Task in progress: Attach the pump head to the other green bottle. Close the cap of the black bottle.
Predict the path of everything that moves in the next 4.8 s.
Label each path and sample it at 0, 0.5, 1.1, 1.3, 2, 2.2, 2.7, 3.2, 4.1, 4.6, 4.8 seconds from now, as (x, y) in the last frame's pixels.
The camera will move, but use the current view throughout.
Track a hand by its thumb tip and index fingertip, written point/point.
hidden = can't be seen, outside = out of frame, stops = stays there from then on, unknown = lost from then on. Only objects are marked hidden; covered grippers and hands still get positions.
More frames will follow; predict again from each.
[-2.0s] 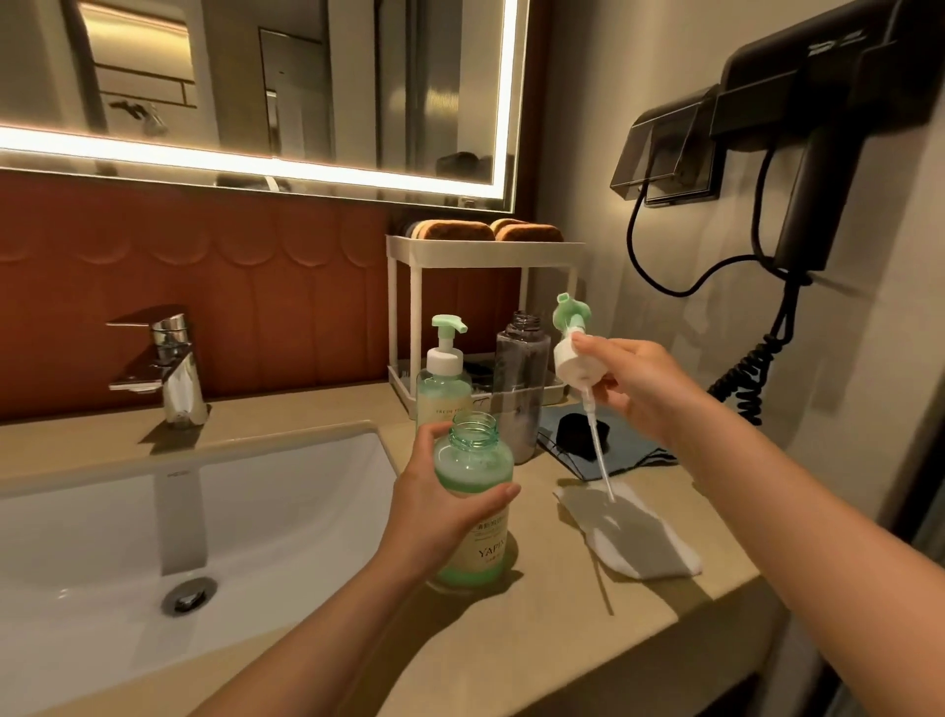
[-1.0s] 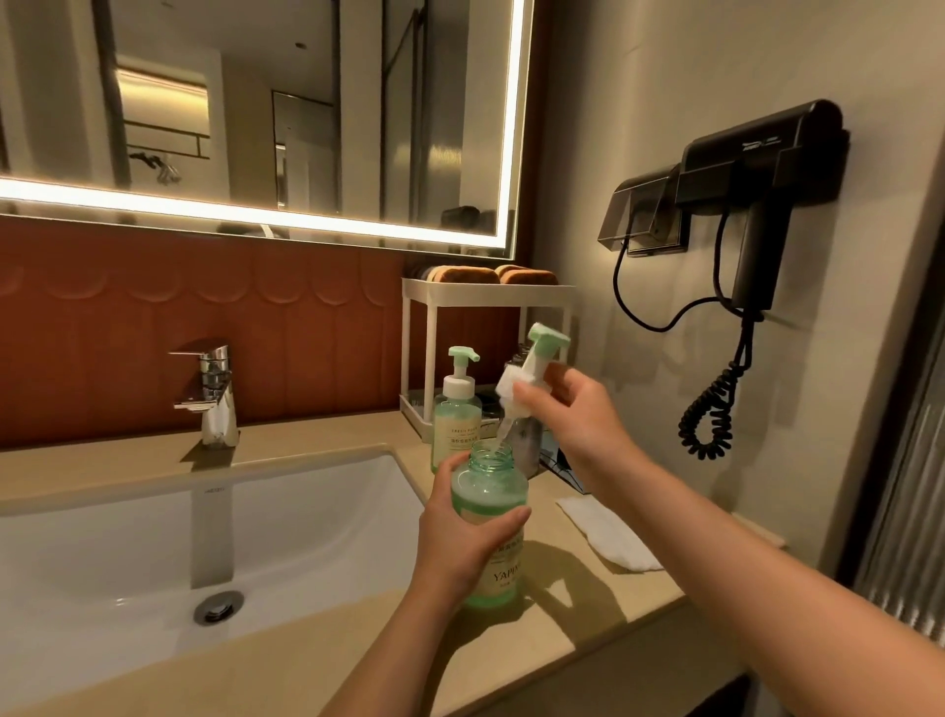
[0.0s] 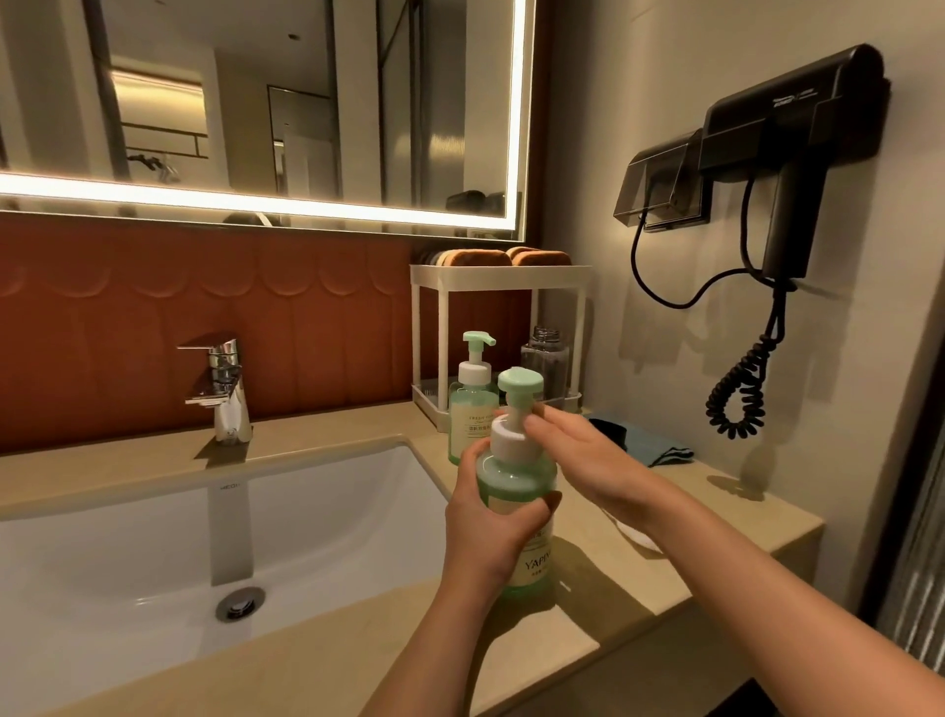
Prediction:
green soap bottle: (517, 525) (517, 524) (518, 524) (518, 524) (519, 521) (514, 514) (503, 479) (491, 451) (489, 430) (478, 421) (478, 421)
green and white pump head: (517, 417) (519, 413) (515, 414) (517, 418) (520, 415) (517, 410) (505, 386) (491, 375) (490, 363) stops
black square cap: (607, 433) (607, 433) (607, 433) (607, 433) (607, 433) (607, 433) (607, 433) (607, 433) (615, 395) (647, 375) (658, 369)
left hand: (554, 497)/(504, 437) (558, 496)/(503, 433) (552, 499)/(496, 435) (554, 497)/(504, 434) (549, 501)/(509, 434) (548, 492)/(504, 422) (540, 461)/(496, 405) (519, 435)/(482, 387) (503, 402)/(455, 385) (589, 373)/(516, 338) (578, 370)/(512, 341)
right hand: (515, 413)/(491, 408) (469, 409)/(480, 398) (460, 425)/(485, 394) (505, 416)/(490, 408) (478, 445)/(472, 426) (475, 429)/(482, 421) (476, 387)/(482, 402) (582, 391)/(579, 382) (594, 407)/(617, 390) (627, 377)/(641, 368) (645, 366)/(641, 369)

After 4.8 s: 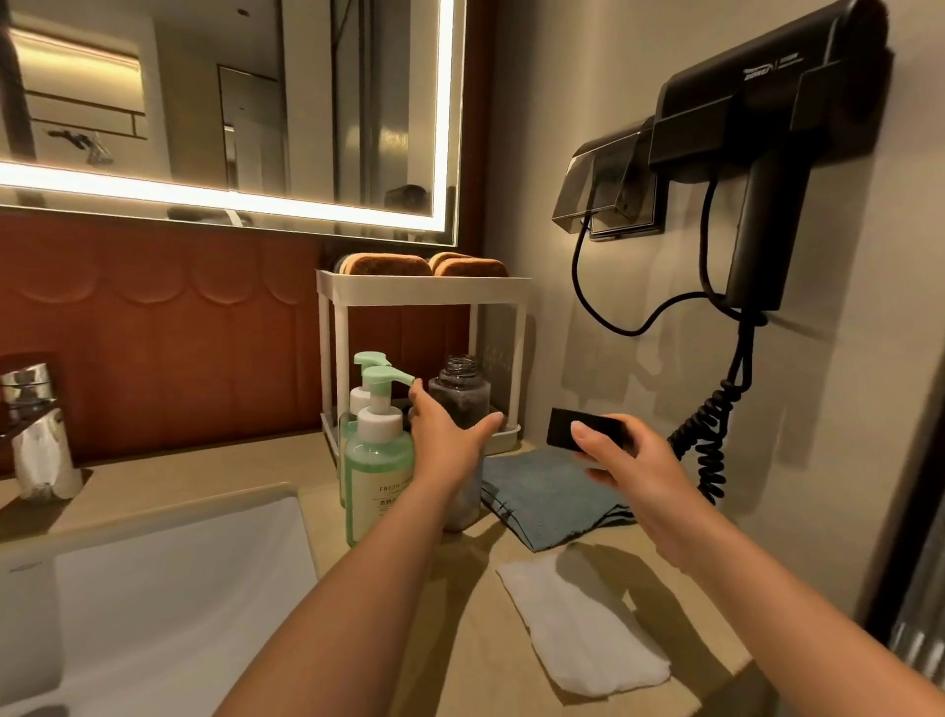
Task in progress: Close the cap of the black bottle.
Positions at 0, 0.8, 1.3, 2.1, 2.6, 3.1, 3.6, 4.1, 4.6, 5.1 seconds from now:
smoky black translucent bottle: (459, 441) (372, 623) (343, 667) (347, 666) (348, 670) (350, 666) (353, 662) (361, 657) (358, 656) (367, 645)
black square cap: (586, 432) (534, 452) (384, 436) (329, 488) (320, 489) (304, 521) (302, 521) (278, 541) (299, 517) (287, 501)
left hand: (499, 414)/(421, 373) (441, 537)/(402, 479) (455, 573)/(383, 469) (443, 559)/(386, 476) (445, 556)/(380, 467) (449, 561)/(394, 475) (442, 558)/(387, 474) (444, 560)/(392, 478) (442, 559)/(384, 475) (446, 560)/(396, 476)
right hand: (570, 426)/(572, 421) (515, 442)/(521, 397) (390, 417)/(398, 336) (331, 479)/(341, 402) (256, 439)/(334, 448) (289, 444)/(383, 436) (338, 439)/(320, 421) (285, 415)/(411, 445) (302, 423)/(313, 381) (294, 462)/(346, 434)

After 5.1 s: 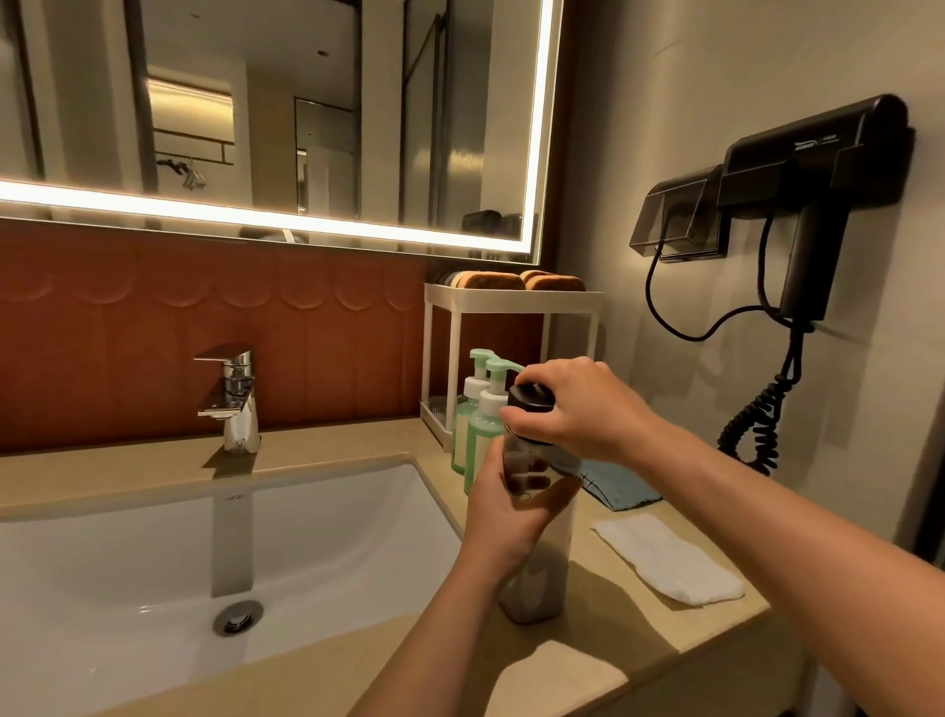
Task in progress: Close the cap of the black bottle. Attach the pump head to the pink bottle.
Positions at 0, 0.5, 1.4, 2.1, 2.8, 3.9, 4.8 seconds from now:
smoky black translucent bottle: (537, 522) (546, 490) (549, 433) (547, 433) (547, 433) hidden hidden
black square cap: (537, 408) (546, 387) (552, 358) (545, 357) (545, 357) hidden hidden
left hand: (579, 481)/(539, 427) (589, 452)/(535, 417) (533, 450)/(502, 401) (492, 419)/(485, 412) (170, 693)/(199, 643) unknown
right hand: (492, 406)/(510, 395) (512, 387)/(529, 356) (527, 350)/(551, 337) (507, 347)/(511, 348) (293, 602)/(310, 601) outside outside

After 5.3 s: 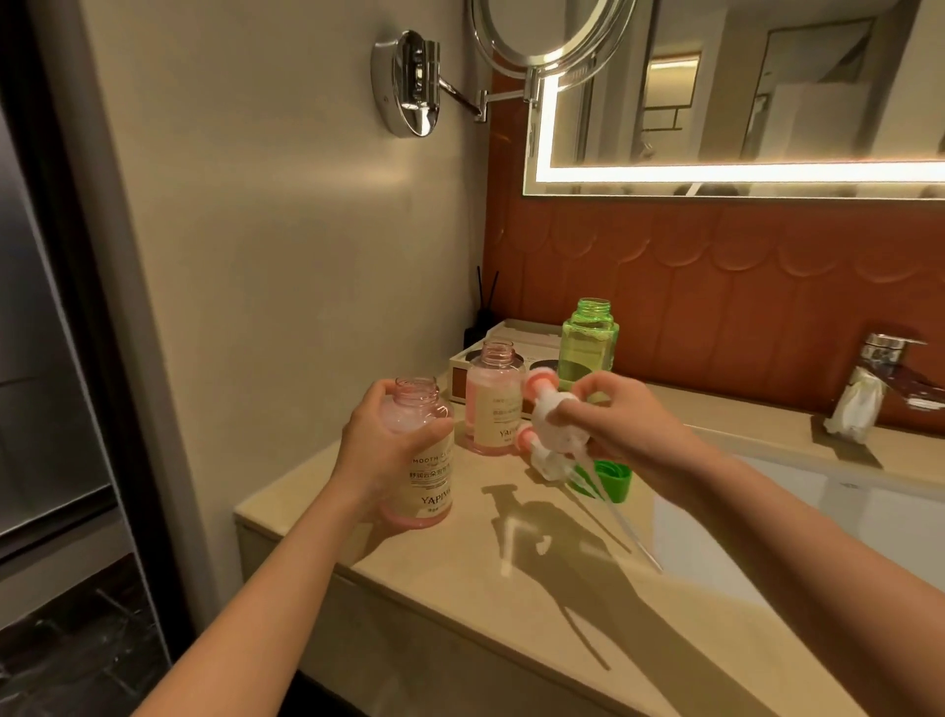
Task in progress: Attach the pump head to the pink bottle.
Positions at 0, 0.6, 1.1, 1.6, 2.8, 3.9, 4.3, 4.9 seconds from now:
pink soap bottle: (416, 458) (616, 554) (697, 576) (702, 578) (694, 576) (689, 576) (682, 575) (683, 570)
pink and white pump head: (554, 411) (799, 355) (762, 324) (669, 392) (651, 421) (667, 431) (659, 429) (657, 426)
left hand: (458, 424)/(421, 393) (642, 507)/(592, 446) (716, 534)/(638, 459) (710, 533)/(647, 456) (731, 542)/(643, 453) (718, 539)/(655, 457) (706, 545)/(653, 457) (712, 545)/(657, 463)
right hand: (541, 415)/(553, 406) (772, 344)/(795, 356) (728, 363)/(729, 327) (650, 449)/(647, 378) (608, 459)/(617, 423) (667, 447)/(643, 434) (631, 429)/(623, 401) (625, 465)/(629, 411)

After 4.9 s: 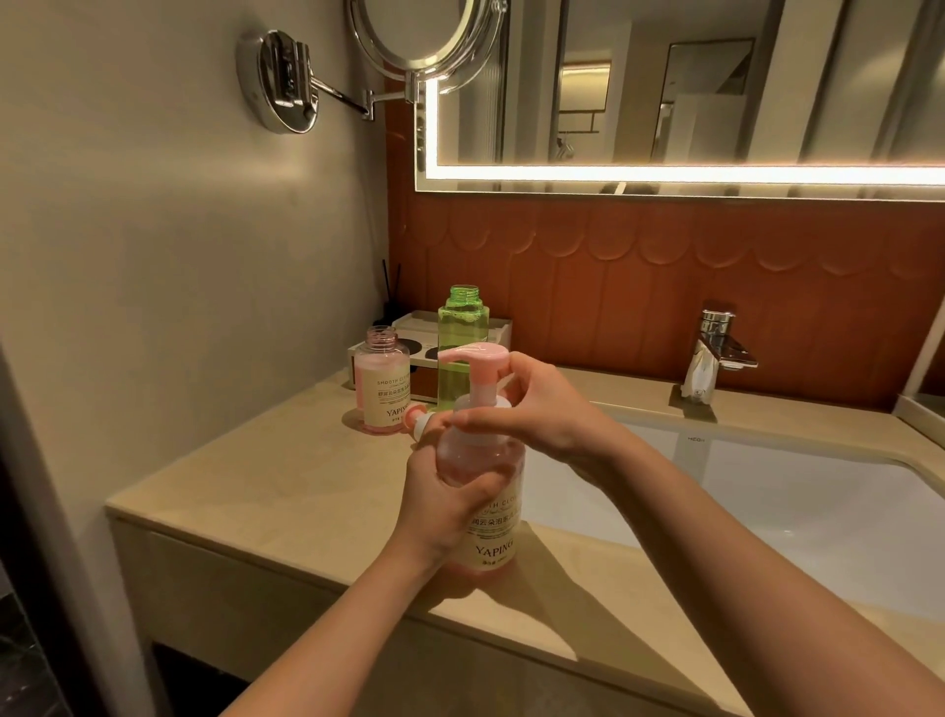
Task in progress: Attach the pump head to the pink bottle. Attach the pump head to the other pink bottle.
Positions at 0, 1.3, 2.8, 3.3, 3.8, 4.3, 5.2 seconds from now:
pink soap bottle: (481, 497) (478, 517) (289, 410) (289, 395) stops
pink and white pump head: (483, 387) (478, 399) (279, 333) (281, 323) stops
pink soap bottle: (382, 383) (382, 383) (382, 383) (382, 383) (381, 383) (381, 396) (456, 478)
pink and white pump head: (419, 421) (419, 421) (422, 421) (417, 404) (479, 326) (560, 313) (609, 313)
left hand: (510, 477)/(486, 418) (508, 517)/(483, 442) (317, 390)/(278, 367) (324, 372)/(236, 343) (401, 350)/(349, 319) (410, 367)/(374, 344) (502, 454)/(461, 406)
right hand: (440, 417)/(460, 375) (438, 434)/(434, 406) (398, 429)/(423, 413) (393, 415)/(418, 409) (467, 312)/(477, 335) (554, 303)/(559, 323) (593, 304)/(593, 312)

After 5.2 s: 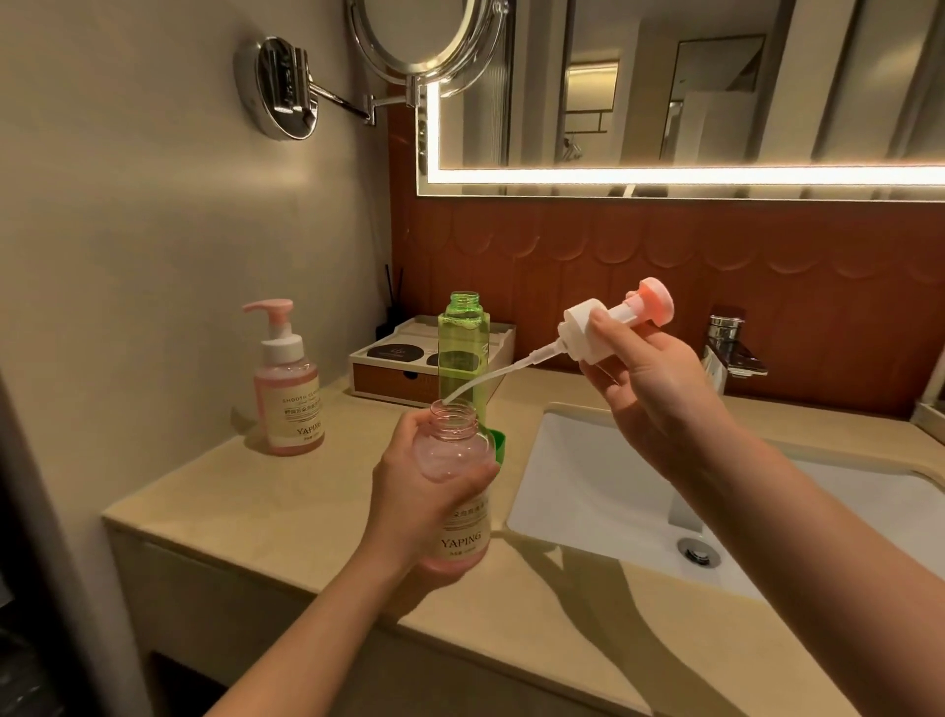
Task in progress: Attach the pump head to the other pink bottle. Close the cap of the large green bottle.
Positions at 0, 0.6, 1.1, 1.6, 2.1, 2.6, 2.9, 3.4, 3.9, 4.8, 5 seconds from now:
pink soap bottle: (453, 491) (475, 498) (477, 503) (481, 504) (485, 508) (491, 522) (493, 528) (485, 525) (370, 464) (372, 400) (370, 396)
pink and white pump head: (610, 322) (572, 297) (476, 392) (478, 399) (482, 400) (495, 407) (500, 411) (488, 411) (365, 370) (369, 328) (367, 326)
green square cap: (495, 445) (495, 445) (495, 445) (495, 445) (495, 445) (495, 445) (495, 445) (495, 445) (495, 445) (471, 451) (482, 434)
left hand: (499, 469)/(458, 418) (524, 481)/(476, 421) (519, 480)/(475, 420) (525, 482)/(483, 421) (527, 480)/(487, 420) (537, 503)/(507, 423) (520, 522)/(521, 445) (517, 517)/(494, 426) (403, 432)/(354, 385) (394, 366)/(343, 346) (390, 366)/(325, 347)
right hand: (593, 314)/(594, 321) (541, 300)/(545, 290) (458, 426)/(446, 381) (471, 398)/(452, 389) (434, 398)/(438, 383) (461, 437)/(450, 375) (447, 445)/(448, 428) (443, 410)/(438, 424) (495, 438)/(487, 432) (452, 463)/(471, 413) (458, 450)/(479, 412)

